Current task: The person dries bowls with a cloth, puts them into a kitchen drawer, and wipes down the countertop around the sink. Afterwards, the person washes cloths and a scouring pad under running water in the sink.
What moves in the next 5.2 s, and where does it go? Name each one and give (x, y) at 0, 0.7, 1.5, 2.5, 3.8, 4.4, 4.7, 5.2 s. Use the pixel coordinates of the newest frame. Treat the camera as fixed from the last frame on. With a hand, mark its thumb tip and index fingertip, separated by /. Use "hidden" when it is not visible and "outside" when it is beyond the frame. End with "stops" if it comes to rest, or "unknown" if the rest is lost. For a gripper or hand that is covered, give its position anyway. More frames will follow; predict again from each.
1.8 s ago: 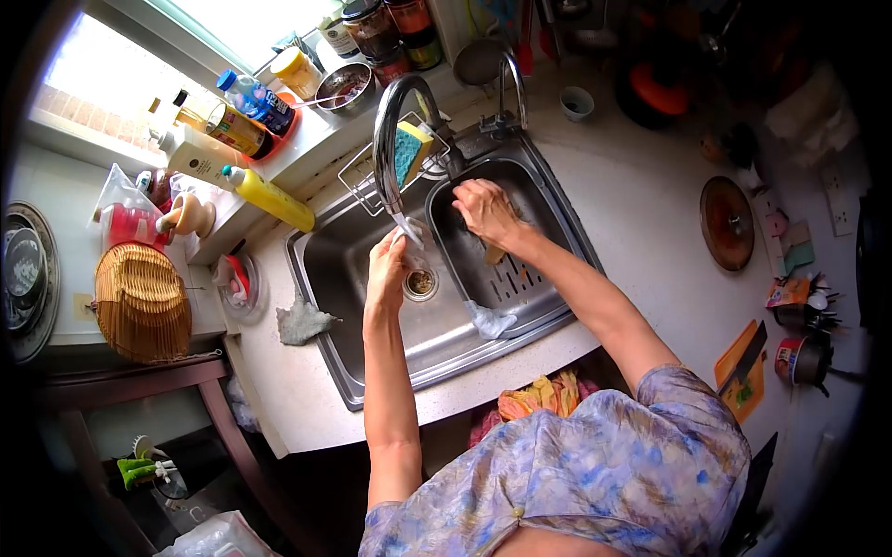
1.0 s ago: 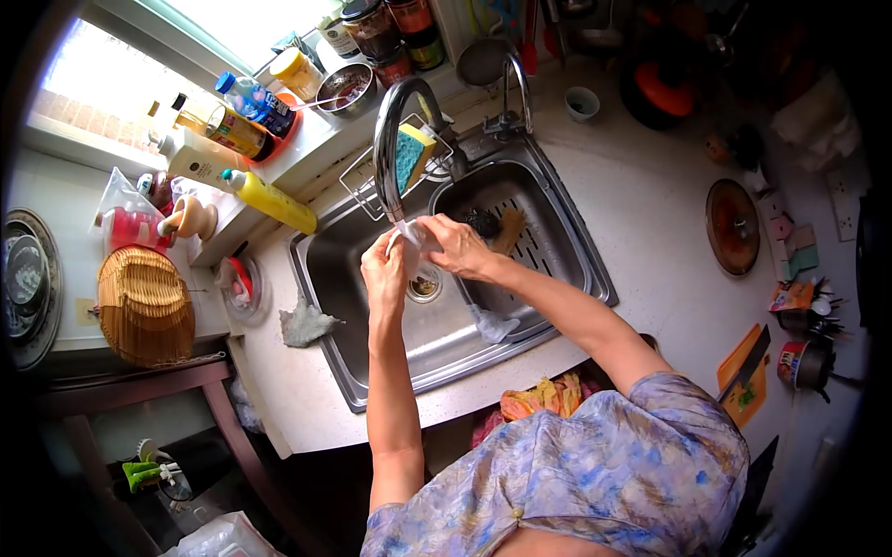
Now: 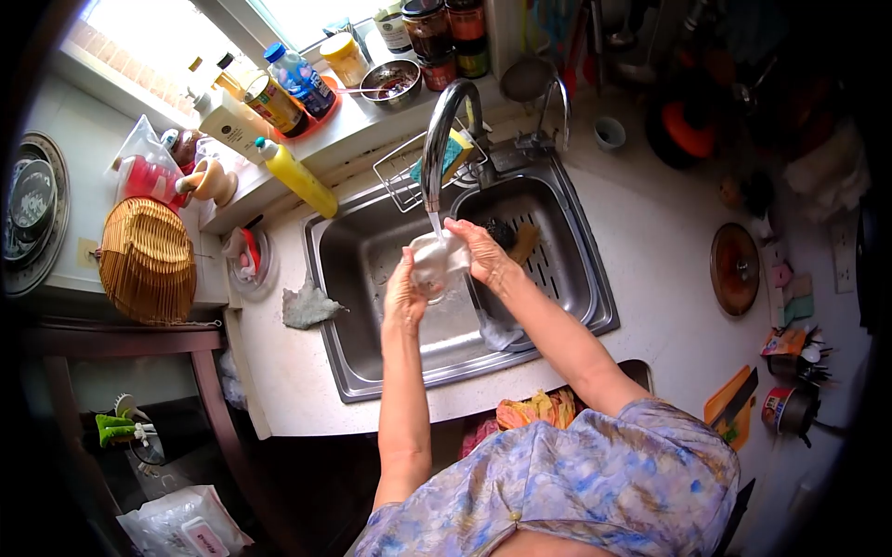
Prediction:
large white cloth: (436, 262) (442, 276) (422, 274) (442, 239) (431, 262) (422, 284) stops
left hand: (407, 247)/(422, 245) (428, 265)/(441, 248) (382, 296)/(410, 269) (435, 252)/(443, 233) (421, 248)/(429, 244) (421, 295)/(413, 271) (390, 308)/(396, 292) (414, 301)/(403, 268)
right hand: (444, 228)/(448, 228) (429, 248)/(430, 234) (413, 272)/(408, 265) (436, 234)/(437, 219) (485, 227)/(494, 235) (432, 265)/(427, 269) (444, 235)/(438, 248) (432, 255)/(424, 260)

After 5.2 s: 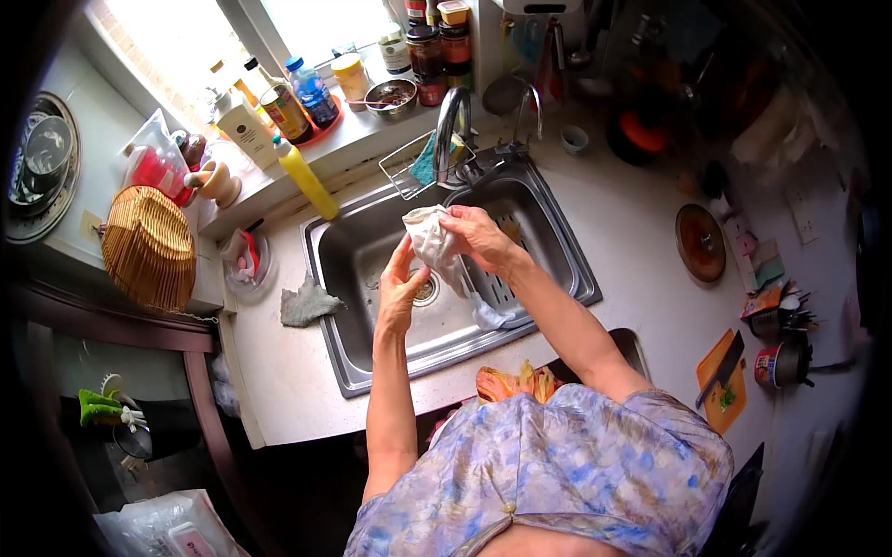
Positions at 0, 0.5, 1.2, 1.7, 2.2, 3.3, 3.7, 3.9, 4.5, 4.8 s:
large white cloth: (433, 241) (449, 241) (446, 238) (451, 228) (447, 230) (444, 235) (444, 237) (443, 225) (449, 210) (450, 208)
left hand: (424, 264)/(412, 240) (449, 264)/(445, 256) (435, 219)/(442, 211) (437, 208)/(445, 202) (438, 218)/(446, 209) (430, 240)/(427, 235) (418, 215)/(426, 216) (420, 209)/(426, 205) (425, 226)/(423, 220) (438, 227)/(436, 219)
right hand: (442, 216)/(434, 223) (457, 187)/(449, 194) (506, 165)/(509, 172) (506, 172)/(507, 175) (447, 214)/(459, 220) (447, 216)/(440, 225) (443, 211)/(435, 207) (445, 208)/(444, 218) (459, 182)/(451, 188) (461, 178)/(451, 184)

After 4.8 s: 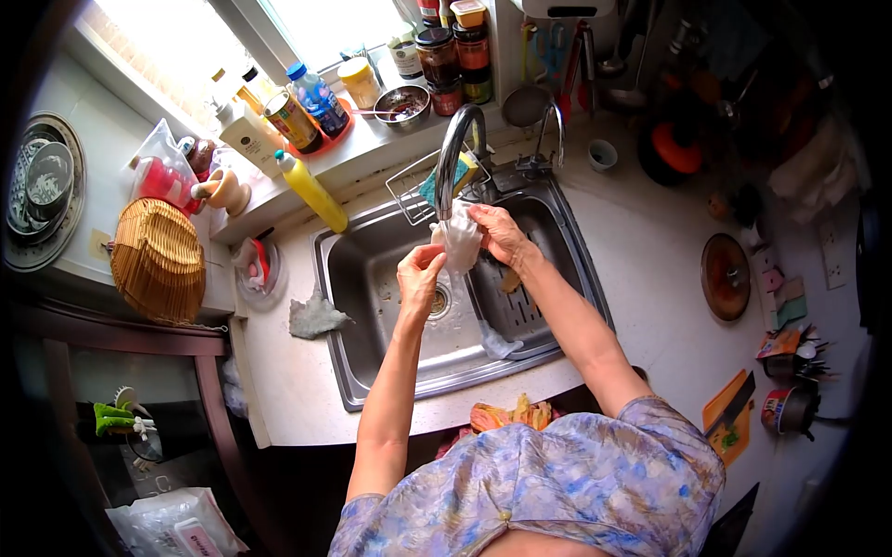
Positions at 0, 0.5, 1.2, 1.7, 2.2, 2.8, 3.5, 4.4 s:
large white cloth: (459, 237) (456, 243) (448, 255) (447, 263) (458, 254) (438, 289) (403, 290) (404, 310)
left hand: (445, 257)/(443, 247) (449, 255)/(442, 252) (444, 268)/(447, 264) (417, 247)/(439, 244) (432, 229)/(448, 238) (412, 271)/(433, 253) (387, 266)/(409, 275) (402, 313)/(397, 297)
right hand: (472, 206)/(460, 211) (470, 212)/(460, 217) (459, 228)/(456, 228) (453, 283)/(445, 280) (511, 195)/(521, 203) (424, 291)/(423, 272) (389, 277)/(394, 296) (405, 280)/(395, 306)

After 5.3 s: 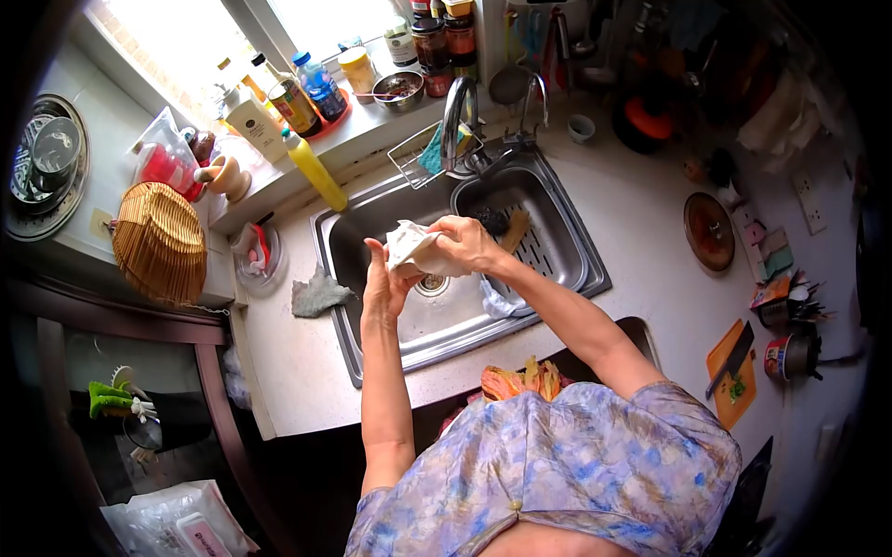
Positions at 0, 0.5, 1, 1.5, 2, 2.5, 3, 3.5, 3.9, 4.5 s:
large white cloth: (417, 249) (441, 247) (443, 218) (453, 214) (446, 220) (446, 235) (455, 224) (453, 229) (438, 233) (436, 242)
left hand: (387, 240)/(410, 234) (415, 229)/(430, 231) (440, 211)/(435, 210) (449, 203)/(443, 204) (435, 199)/(435, 205) (435, 210)/(436, 215) (430, 210)/(446, 220) (431, 201)/(448, 213) (410, 198)/(431, 210) (446, 244)/(452, 239)
right hand: (432, 239)/(431, 234) (446, 222)/(446, 223) (513, 150)/(512, 147) (510, 165)/(510, 163) (490, 176)/(492, 162) (465, 206)/(458, 209) (473, 196)/(469, 198) (500, 157)/(505, 164) (451, 249)/(435, 218) (442, 236)/(429, 226)

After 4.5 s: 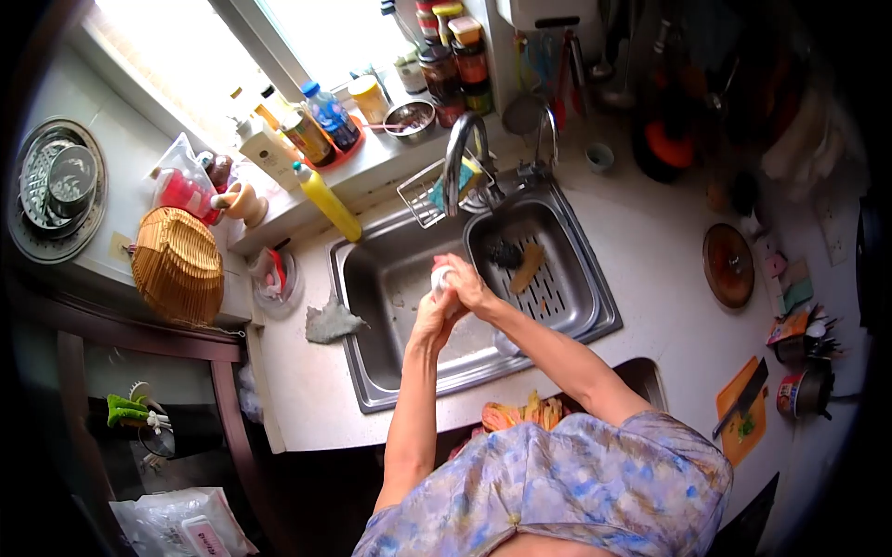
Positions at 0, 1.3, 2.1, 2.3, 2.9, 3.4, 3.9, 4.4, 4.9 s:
large white cloth: (442, 283) (437, 280) (442, 279) (437, 289) (434, 254) (482, 141) (476, 157) stops
left hand: (449, 289)/(458, 280) (425, 274)/(421, 281) (407, 282)/(416, 278) (394, 281)/(417, 279) (415, 298)/(427, 289) (424, 320)/(434, 317) (455, 278)/(471, 289) (470, 306)/(463, 289) (468, 323)/(459, 311)
right hand: (448, 276)/(436, 265) (442, 292)/(441, 290) (467, 296)/(445, 264) (458, 283)/(447, 275) (411, 214)/(399, 222) (544, 130)/(526, 122) (459, 288)/(475, 292) (498, 303)/(503, 300) (487, 301)/(486, 306)

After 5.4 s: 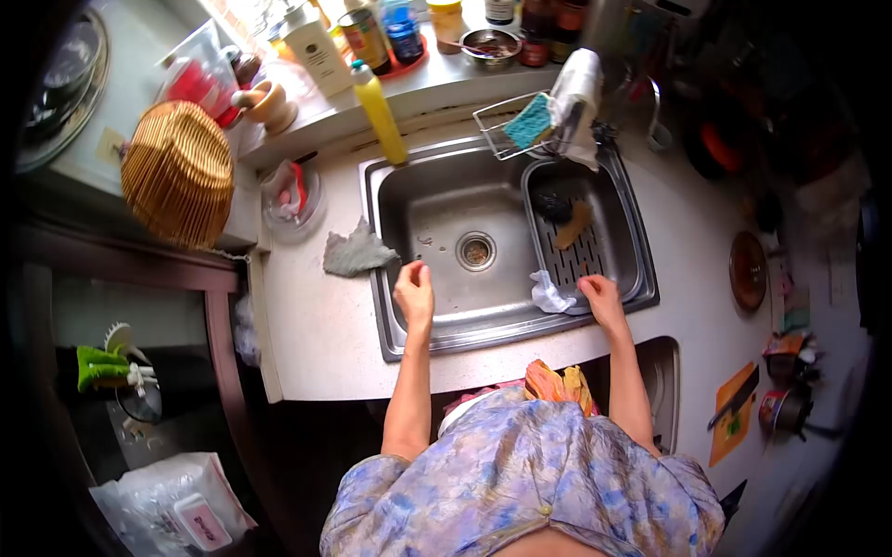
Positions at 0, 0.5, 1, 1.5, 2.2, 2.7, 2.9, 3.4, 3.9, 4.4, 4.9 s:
small bluish-white cloth: (551, 294) (551, 294) (551, 294) (545, 289) (550, 294) (555, 298) (557, 296) (536, 267) (536, 265) hidden hidden
grey-green rag: (355, 251) (360, 243) (326, 239) (348, 274) stops
left hand: (422, 266)/(418, 263) (350, 258)/(344, 247) (317, 258)/(312, 258) (341, 293)/(336, 285) (385, 286)/(378, 281) (558, 272)/(537, 279) (557, 272)/(536, 282) (512, 256)/(523, 251) (508, 276)/(482, 267) (480, 293)/(476, 291) (492, 277)/(488, 277)
right hand: (581, 281)/(580, 280) (594, 288)/(593, 287) (581, 286)/(583, 283) (548, 296)/(555, 285) (598, 228)/(603, 221) (603, 155)/(604, 135) (590, 203)/(592, 195) (555, 259)/(539, 251) (525, 249)/(518, 244) (475, 241)/(484, 259) (548, 212)/(558, 193)

